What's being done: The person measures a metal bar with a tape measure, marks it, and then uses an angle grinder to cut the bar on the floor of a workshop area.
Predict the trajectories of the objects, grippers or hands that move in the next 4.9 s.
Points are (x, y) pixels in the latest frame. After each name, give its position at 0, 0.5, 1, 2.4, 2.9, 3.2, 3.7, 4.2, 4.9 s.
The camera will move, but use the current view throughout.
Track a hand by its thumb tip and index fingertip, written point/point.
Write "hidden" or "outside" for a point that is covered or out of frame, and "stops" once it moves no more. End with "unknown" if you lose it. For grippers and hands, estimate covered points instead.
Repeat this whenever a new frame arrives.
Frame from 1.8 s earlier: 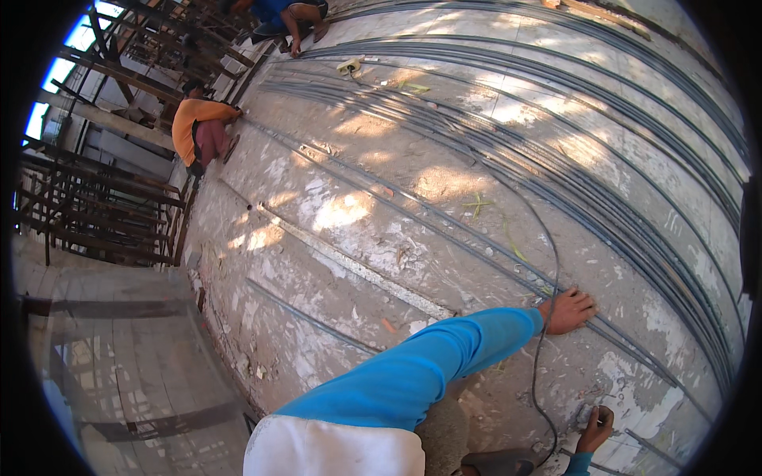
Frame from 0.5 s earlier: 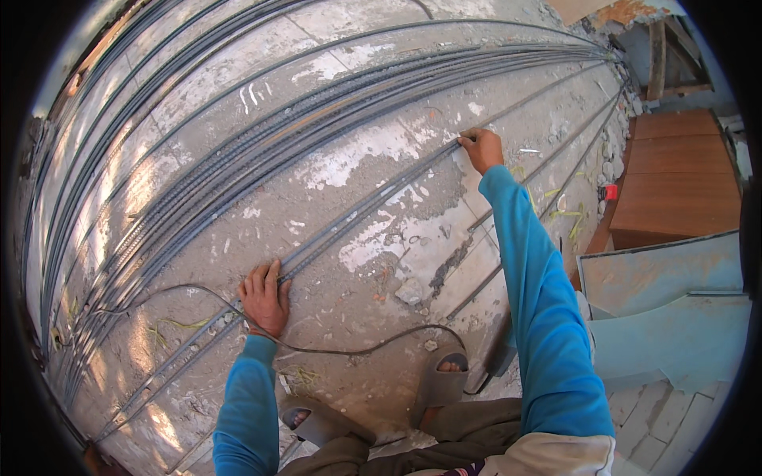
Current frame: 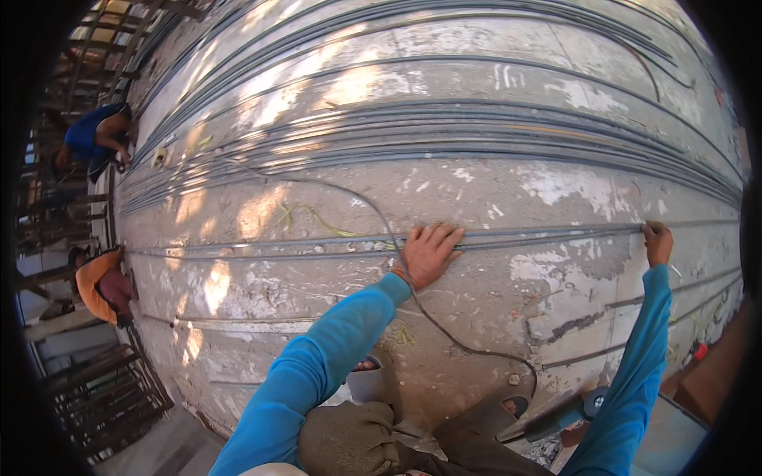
right hand: (647, 225)/(648, 223) (651, 232)/(652, 227) (643, 233)/(644, 232) (644, 231)/(645, 229) (641, 228)/(643, 227) (643, 226)/(645, 225) (647, 243)/(649, 240) (436, 357)/(439, 348) (478, 313)/(483, 307)

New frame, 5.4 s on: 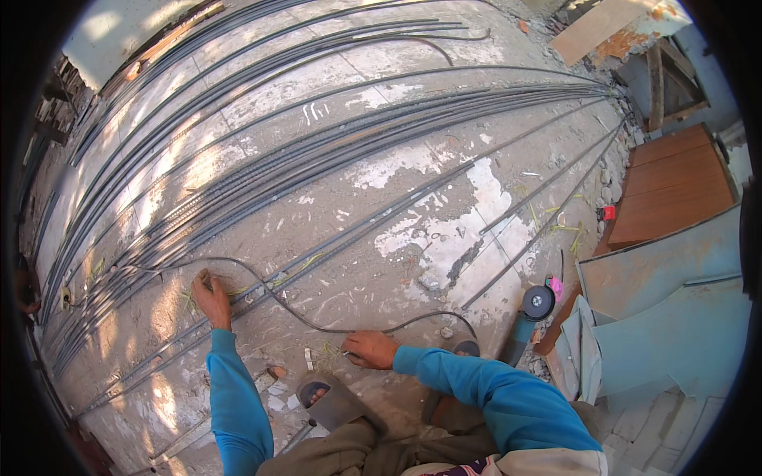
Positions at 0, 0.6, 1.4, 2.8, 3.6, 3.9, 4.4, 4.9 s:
black power cord: (232, 261) (232, 261) (232, 261) (232, 261) (186, 247) (84, 316) (66, 331) (70, 304)
long steel rebar: hidden hidden hidden hidden hidden hidden (272, 183) (259, 227)
left hand: (216, 277)/(208, 270) (207, 269)/(199, 262) (217, 276)/(211, 267) (225, 252)/(206, 245) (168, 240)/(180, 237) (86, 304)/(91, 298) (76, 313)/(79, 316) (74, 289)/(76, 289)
right hand: (352, 357)/(348, 348) (343, 269)/(343, 257) (509, 247)/(523, 251) (372, 171)/(370, 162) (284, 128)/(274, 105) (282, 137)/(280, 121) (286, 143)/(289, 137) (302, 207)/(311, 197)

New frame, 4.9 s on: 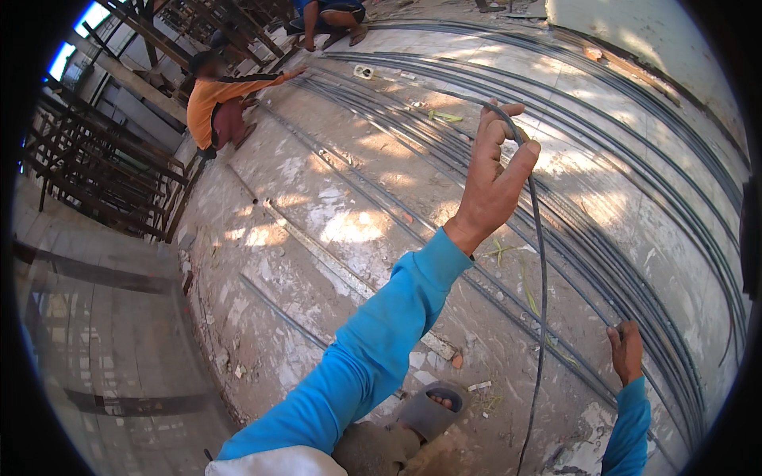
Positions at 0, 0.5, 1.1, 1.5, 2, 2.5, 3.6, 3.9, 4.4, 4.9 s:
black power cord: (524, 149) (528, 195) (551, 245) (564, 299) (564, 299) (564, 299) (564, 299) (592, 290) (562, 288) (545, 302)
long steel rebar: (569, 283) (526, 300) (573, 315) stops
small white chalk piece: hidden hidden hidden hidden outside (543, 473) (574, 442) (553, 432) (548, 431) (578, 436)
left hand: (538, 150)/(529, 148) (539, 194)/(528, 193) (557, 232)/(555, 229) (557, 315)/(566, 293) (547, 303)/(552, 289) (545, 303)/(551, 288) (560, 310)/(565, 295) (594, 286)/(599, 269) (536, 290)/(538, 273) (527, 288)/(525, 275)
right hand: (613, 333)/(622, 336) (587, 360)/(595, 358) (612, 333)/(617, 333) (629, 444)/(629, 445) outside outside (575, 444)/(579, 437) (555, 436)/(559, 429) (550, 433)/(552, 427) (583, 436)/(586, 430)

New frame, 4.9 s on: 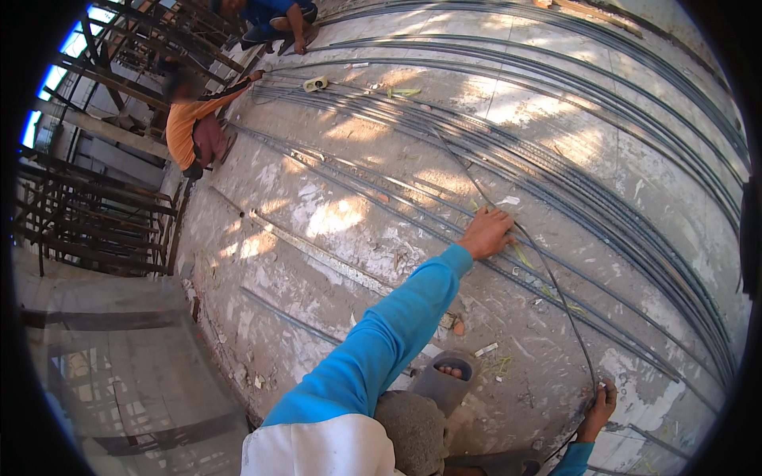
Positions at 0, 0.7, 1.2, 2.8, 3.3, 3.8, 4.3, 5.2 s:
black power cord: (539, 253) (540, 253) (545, 262) (547, 275) (534, 261) (544, 249) (530, 255) (550, 272)
shorter steel rebar: (524, 271) (524, 271) (524, 271) (524, 271) (490, 256) (495, 253) (494, 248) (510, 233)
small white chalk piece: (601, 386) (605, 386) (606, 387) (611, 384) (605, 377) (614, 380) (616, 385) (632, 386)
left hand: (515, 242)/(510, 229) (515, 240)/(511, 227) (517, 241)/(513, 232) (514, 231)/(512, 221) (485, 253)/(483, 236) (476, 261)/(477, 248) (472, 260)/(472, 251) (494, 230)/(495, 222)
right hand: (606, 386)/(608, 379) (607, 387)/(610, 380) (610, 387)/(613, 381) (611, 390)/(614, 384) (605, 381)/(609, 373) (618, 380)/(622, 372) (621, 384)/(624, 375) (634, 386)/(638, 377)

